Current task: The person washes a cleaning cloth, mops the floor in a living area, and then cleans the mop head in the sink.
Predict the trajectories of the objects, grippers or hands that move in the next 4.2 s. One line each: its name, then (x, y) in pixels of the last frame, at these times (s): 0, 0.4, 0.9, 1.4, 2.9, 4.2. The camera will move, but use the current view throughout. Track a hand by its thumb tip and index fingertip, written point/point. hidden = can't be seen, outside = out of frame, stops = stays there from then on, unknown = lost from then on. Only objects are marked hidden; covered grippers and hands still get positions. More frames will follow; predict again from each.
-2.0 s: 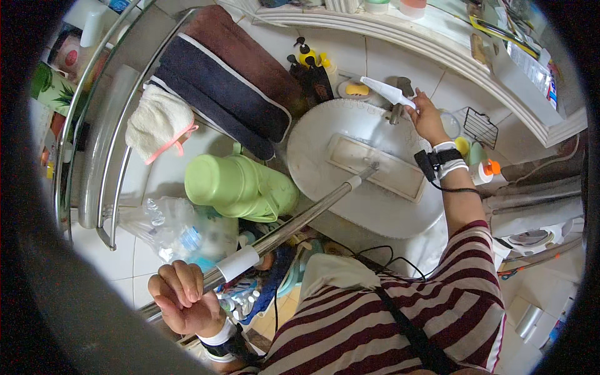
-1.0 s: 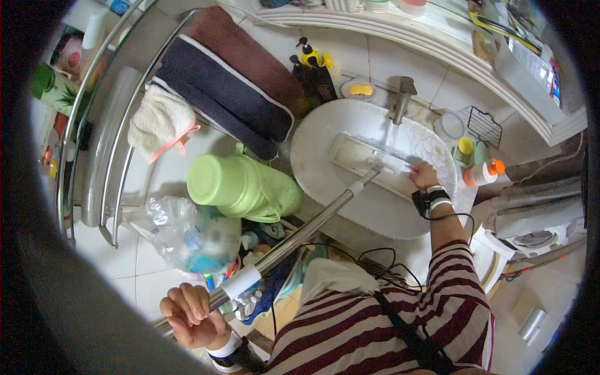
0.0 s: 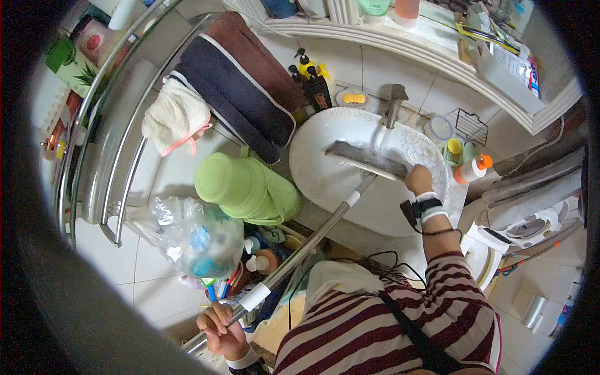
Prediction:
left hand: (203, 332)/(211, 332) (206, 333)/(215, 335) (206, 334)/(213, 336) (201, 332)/(211, 335) (203, 320)/(210, 326) (205, 321)/(212, 327)
right hand: (411, 176)/(415, 176) (407, 175)/(411, 175) (356, 162)/(361, 161) (367, 166)/(371, 165) (380, 163)/(385, 163) (363, 159)/(367, 160)

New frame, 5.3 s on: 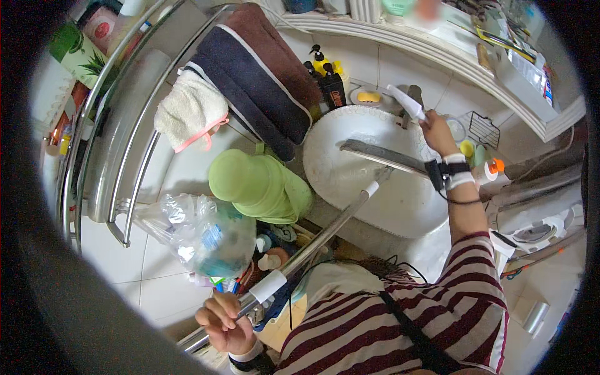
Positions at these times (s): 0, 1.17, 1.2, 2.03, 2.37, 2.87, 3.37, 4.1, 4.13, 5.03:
flat mop with metal pole: (323, 236) (380, 200) (378, 199) (378, 187) (352, 197) (314, 240) (294, 257) (314, 260) (305, 264) (304, 266)
white scrub brush: (407, 102) (438, 193) (438, 192) (424, 184) (409, 168) (385, 157) (372, 161) (352, 168) (337, 170) (390, 175)
left hand: (205, 329)/(219, 330) (119, 231)/(180, 257) (116, 235)/(177, 259) (135, 270)/(193, 275) (112, 263)/(156, 290) (106, 335)/(143, 346) (181, 338)/(182, 337) (178, 341)/(191, 349) (175, 343)/(192, 352) unknown
right hand: (420, 122)/(425, 118) (447, 219)/(451, 210) (447, 218)/(451, 209) (435, 208)/(438, 203) (417, 188)/(419, 184) (392, 170)/(395, 167) (422, 200)/(424, 201) (358, 174)/(363, 174) (360, 172)/(364, 172) (400, 178)/(401, 176)

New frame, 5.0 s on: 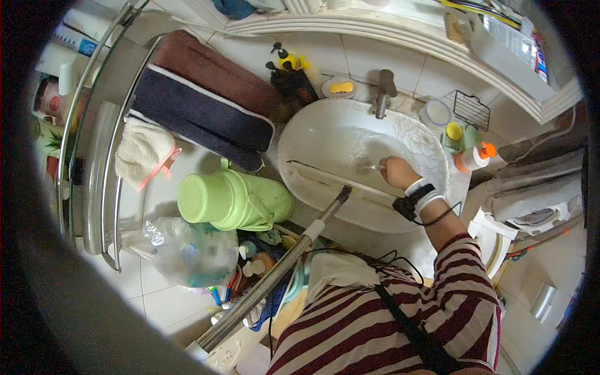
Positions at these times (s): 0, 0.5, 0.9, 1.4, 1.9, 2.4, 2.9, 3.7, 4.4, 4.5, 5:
flat mop with metal pole: (274, 277) (277, 287) (279, 286) (283, 276) (277, 267) (256, 273) (338, 356) hidden outside outside outside
white scrub brush: (371, 167) hidden hidden hidden (468, 106) (472, 117) stops
right hand: (381, 170)/(383, 167) (361, 168)/(366, 167) (366, 161)/(372, 157) (360, 162)/(368, 162) (478, 115)/(485, 108) (440, 266)/(447, 252) (394, 359)/(403, 351) outside outside outside outside

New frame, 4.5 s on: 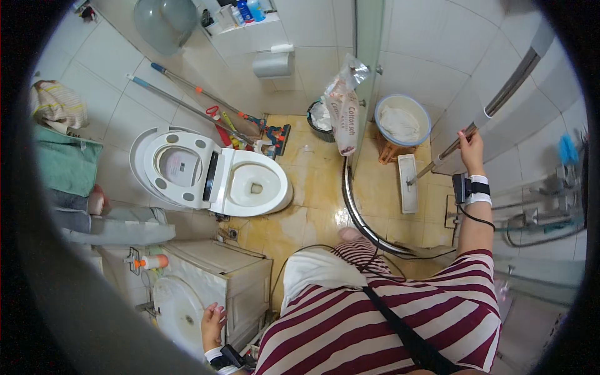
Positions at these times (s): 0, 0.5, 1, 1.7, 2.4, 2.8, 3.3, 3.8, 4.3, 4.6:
flat mop with metal pole: (454, 147) (446, 110) (424, 133) stops
left hand: (215, 310)/(215, 305) (240, 309)/(241, 306) (279, 342)/(280, 339) outside (181, 354)/(183, 347) (174, 328)/(176, 320) (169, 309)/(170, 305) (170, 312)/(170, 305) (167, 309)/(173, 310) (174, 319)/(178, 320)
right hand: (459, 133)/(462, 133) (452, 104)/(456, 97) (381, 153)/(392, 168) (233, 242)/(241, 244) (146, 295)/(156, 304) (147, 287)/(150, 297) (169, 308)/(169, 311) (171, 304)/(171, 304) (162, 304)/(155, 297) (169, 311)/(167, 309)

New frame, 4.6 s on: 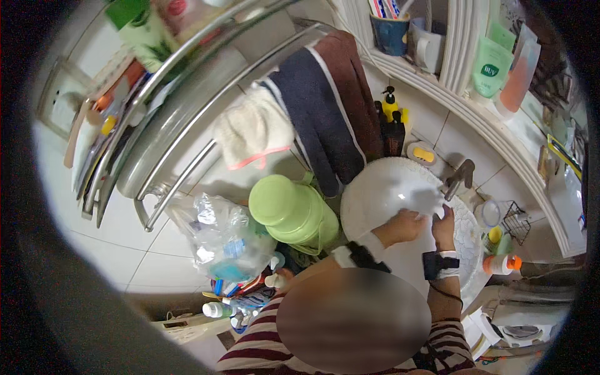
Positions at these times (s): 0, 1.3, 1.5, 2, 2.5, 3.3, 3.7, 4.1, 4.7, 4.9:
navy towel with white trim: (317, 120) (347, 148) (357, 165) (139, 353) (139, 353) hidden hidden hidden hidden hidden
left hand: (431, 230)/(425, 227) (387, 187)/(405, 171) (378, 258)/(380, 199) (164, 309)/(185, 288) outside/(221, 371) outside outside outside outside outside
right hand: (441, 216)/(444, 209) (413, 166)/(406, 159) (427, 166)/(420, 152) (448, 298)/(416, 256) (307, 311)/(291, 289) (197, 337)/(201, 337) (181, 343)/(187, 345) (170, 346)/(176, 348) (165, 350)/(164, 343) (148, 349)/(149, 342)

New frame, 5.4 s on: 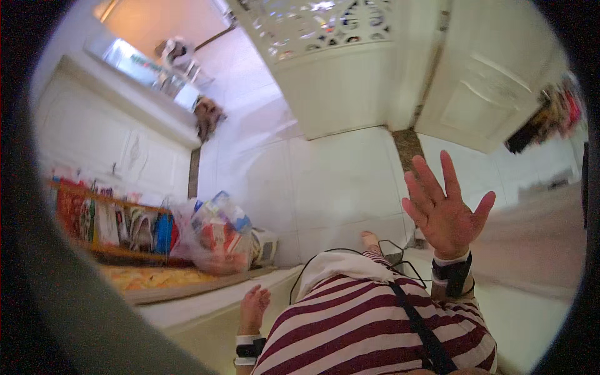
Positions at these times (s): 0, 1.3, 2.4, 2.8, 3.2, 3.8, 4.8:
left hand: (257, 293)/(258, 288) (173, 166)/(169, 157) (150, 107)/(154, 103) (185, 154)/(187, 158) (173, 127)/(174, 129) (179, 83)/(181, 85) (195, 69)/(196, 68)
right hand: (490, 191)/(438, 152) (233, 47)/(213, 61) (242, 57)/(242, 61) (230, 82)/(235, 91) (228, 47)/(233, 56) (223, 26)/(227, 29) outside

